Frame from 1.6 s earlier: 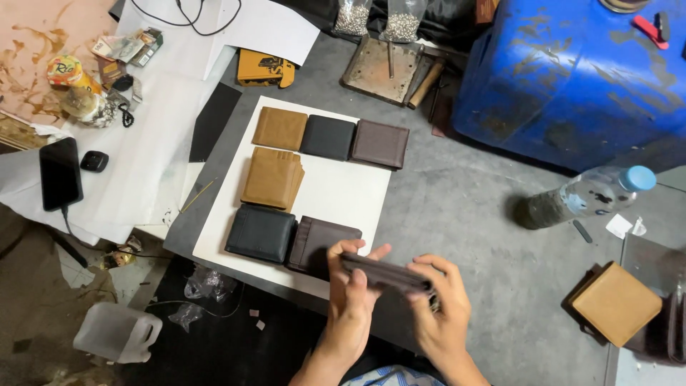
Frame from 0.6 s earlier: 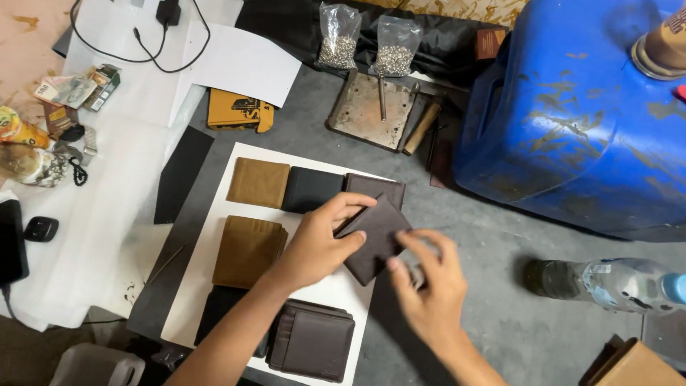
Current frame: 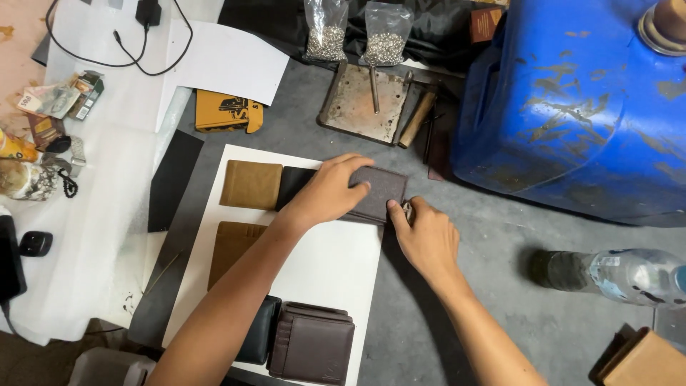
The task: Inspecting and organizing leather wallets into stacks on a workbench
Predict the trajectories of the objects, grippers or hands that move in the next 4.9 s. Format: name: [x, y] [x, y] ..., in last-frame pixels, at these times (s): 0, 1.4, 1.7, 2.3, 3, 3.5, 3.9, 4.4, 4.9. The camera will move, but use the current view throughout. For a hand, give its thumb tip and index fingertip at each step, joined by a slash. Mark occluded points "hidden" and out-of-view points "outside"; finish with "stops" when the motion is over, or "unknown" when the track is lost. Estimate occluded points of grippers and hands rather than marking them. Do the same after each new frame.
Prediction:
dark brown leather wallet: [377, 193] [386, 202] [374, 207] stops
tan leather bifold wallet: [650, 365] [650, 365] [636, 369] outside outside outside outside [477, 384] outside
small grey wiping cloth: [408, 210] hidden outside outside outside outside outside outside outside
left hand: [367, 185]/[375, 164] [402, 230]/[402, 185] outside outside/[582, 357] outside outside outside outside/[486, 351] outside
right hand: [391, 202]/[408, 223] [560, 384]/[555, 371] outside outside outside outside outside outside outside

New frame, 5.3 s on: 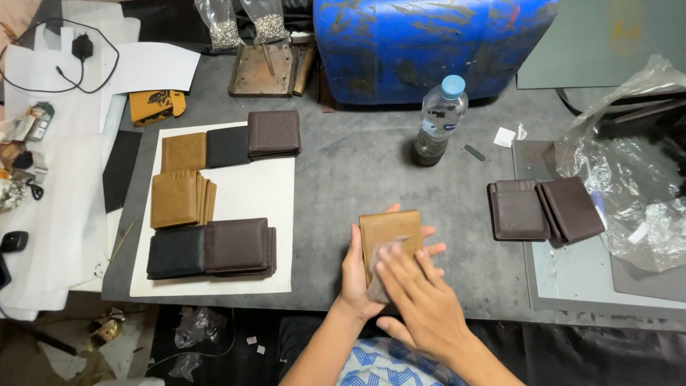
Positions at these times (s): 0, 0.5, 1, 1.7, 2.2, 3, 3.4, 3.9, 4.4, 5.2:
tan leather bifold wallet: [390, 246] [395, 266] [387, 254] [384, 247] [360, 235] [367, 240] [372, 254] [362, 252] [371, 238] [346, 251]
small grey wiping cloth: [384, 268] [412, 253] [382, 260] [370, 269] [353, 272] [383, 265] [388, 216] [382, 240] [405, 275] [338, 243]
left hand: [355, 227]/[399, 207] [374, 235]/[412, 219] [359, 232]/[395, 220] [344, 224]/[370, 200] [326, 222]/[350, 194] [350, 238]/[354, 205] [354, 239]/[413, 221] [341, 236]/[371, 213] [339, 230]/[355, 211] [320, 249]/[370, 231]
right hand: [377, 324]/[378, 264] [407, 272]/[423, 228] [385, 283]/[374, 254] [376, 253]/[368, 225] [358, 297]/[344, 272] [381, 283]/[382, 253] [341, 312]/[366, 234] [368, 274]/[391, 226] [419, 259]/[401, 258] [344, 287]/[335, 235]

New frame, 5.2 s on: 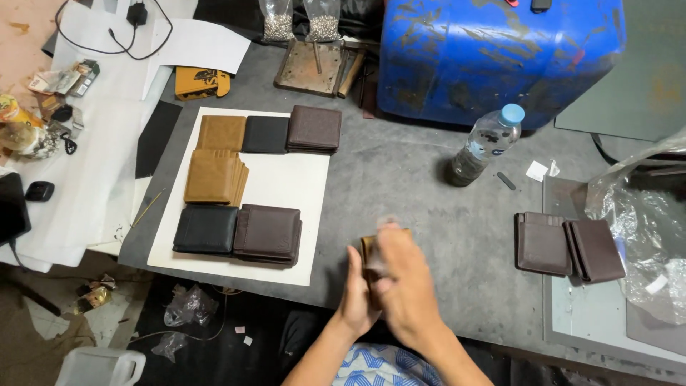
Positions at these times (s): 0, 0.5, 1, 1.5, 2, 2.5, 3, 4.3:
tan leather bifold wallet: [377, 254] [375, 255] [425, 268] [403, 274] [382, 261] [384, 257] [385, 267] [391, 277]
small grey wiping cloth: [379, 244] [430, 257] [449, 244] [472, 227] [375, 257] [401, 258] [403, 274] [391, 241]
left hand: [350, 248]/[399, 239] [340, 226]/[372, 225] [402, 266]/[447, 294] [384, 246]/[429, 262] [367, 244]/[415, 231] [359, 243]/[406, 228] [357, 244]/[410, 236] [363, 248]/[403, 242]
right hand: [386, 288]/[372, 237] [430, 265]/[425, 250] [478, 217]/[471, 241] [475, 240]/[464, 217] [380, 310]/[390, 259] [386, 305]/[393, 264] [400, 288]/[392, 277] [384, 299]/[389, 255]

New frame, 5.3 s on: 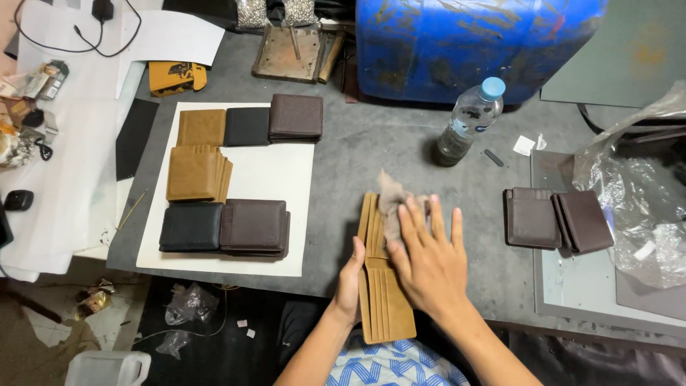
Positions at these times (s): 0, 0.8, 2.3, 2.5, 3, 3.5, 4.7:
tan leather bifold wallet: [384, 265] [395, 264] [391, 271] [388, 272] [384, 271] [386, 279] [358, 236]
small grey wiping cloth: [399, 208] [419, 244] [419, 238] [405, 233] [401, 231] [396, 226] [426, 273]
left hand: [357, 239]/[396, 232] [369, 240]/[392, 233] [384, 247]/[373, 211] [381, 249]/[366, 213] [379, 246]/[362, 211] [381, 250]/[365, 215] [331, 220]/[293, 199]
right hand: [392, 244]/[402, 206] [407, 242]/[400, 242] [402, 276]/[405, 240] [395, 265]/[398, 228] [389, 275]/[393, 237] [387, 260]/[383, 226] [446, 284]/[439, 280]

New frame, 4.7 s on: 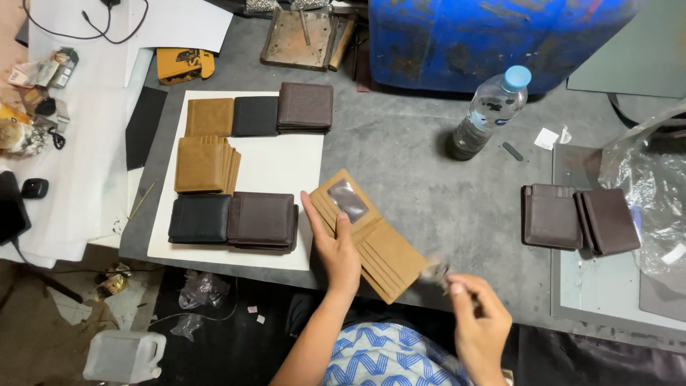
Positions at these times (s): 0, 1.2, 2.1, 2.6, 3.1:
tan leather bifold wallet: [367, 233] [400, 266] [377, 253] [407, 252] [394, 252]
small grey wiping cloth: [436, 272] [414, 232] [423, 288] [432, 255] [424, 255]
left hand: [339, 215]/[300, 194] [386, 230]/[398, 241] [356, 224]/[350, 251] unknown
right hand: [457, 285]/[450, 280] [418, 278]/[411, 246] [425, 275]/[423, 281] [420, 260]/[409, 247] [410, 261]/[401, 246]

